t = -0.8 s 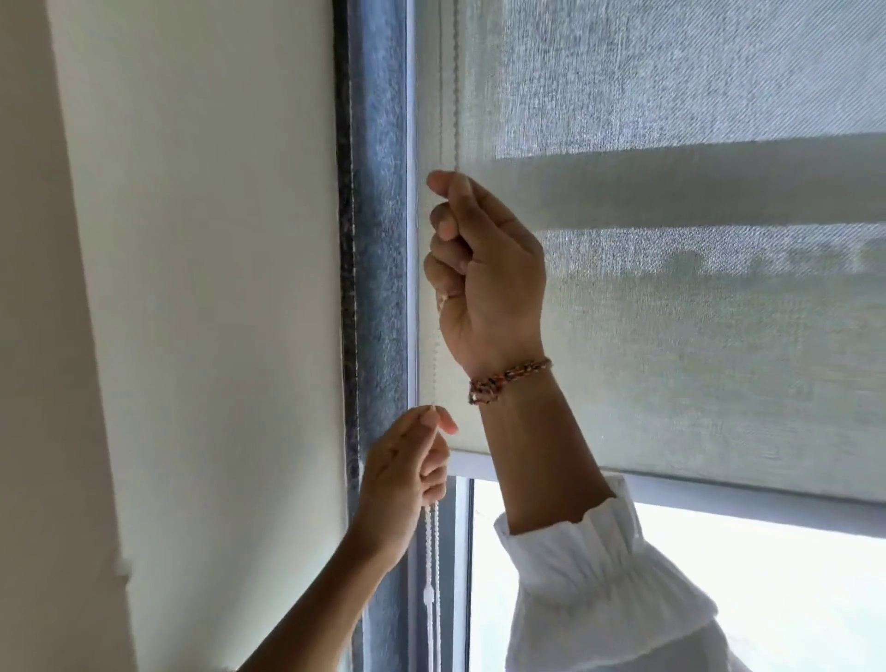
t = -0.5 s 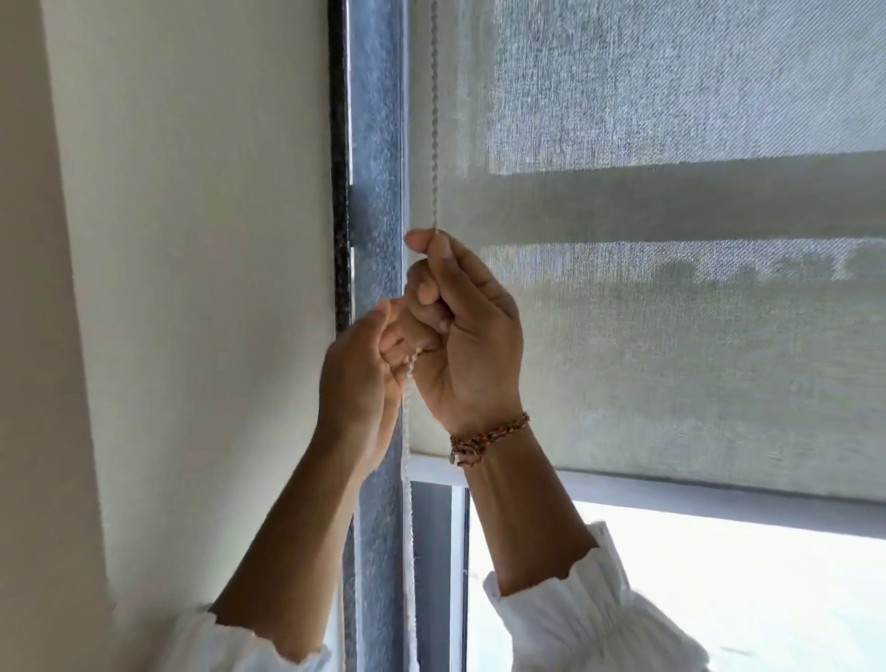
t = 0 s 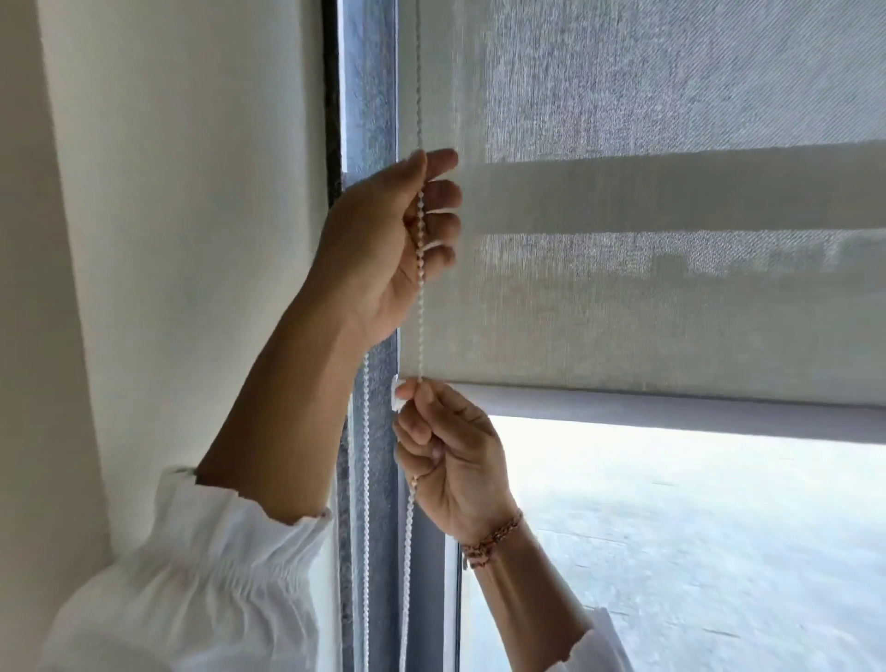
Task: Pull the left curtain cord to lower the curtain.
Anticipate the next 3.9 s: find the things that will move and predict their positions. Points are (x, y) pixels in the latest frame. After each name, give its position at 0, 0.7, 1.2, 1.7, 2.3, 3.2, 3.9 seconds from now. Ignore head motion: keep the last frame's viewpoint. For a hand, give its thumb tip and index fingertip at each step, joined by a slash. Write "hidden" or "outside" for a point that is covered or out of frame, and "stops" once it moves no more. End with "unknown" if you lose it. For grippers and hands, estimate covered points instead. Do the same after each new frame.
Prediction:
white beaded cord loop: (421, 333) (422, 324) (423, 346) (426, 351) (409, 304) (418, 320) (417, 337)
gray roller blind: (644, 215) (628, 175) (642, 140) (666, 119) (666, 105) (655, 102) (677, 83)
left hand: (421, 160)/(463, 167) (427, 325)/(447, 367) (418, 383)/(455, 418) (403, 168)/(452, 166) (419, 126)/(447, 142) (423, 203)/(449, 230) (426, 206)/(449, 237)
right hand: (418, 390)/(392, 392) (495, 186)/(437, 187) (448, 180)/(418, 186) (449, 265)/(423, 270) (465, 264)/(407, 287) (428, 140)/(418, 132) (415, 147)/(410, 137)

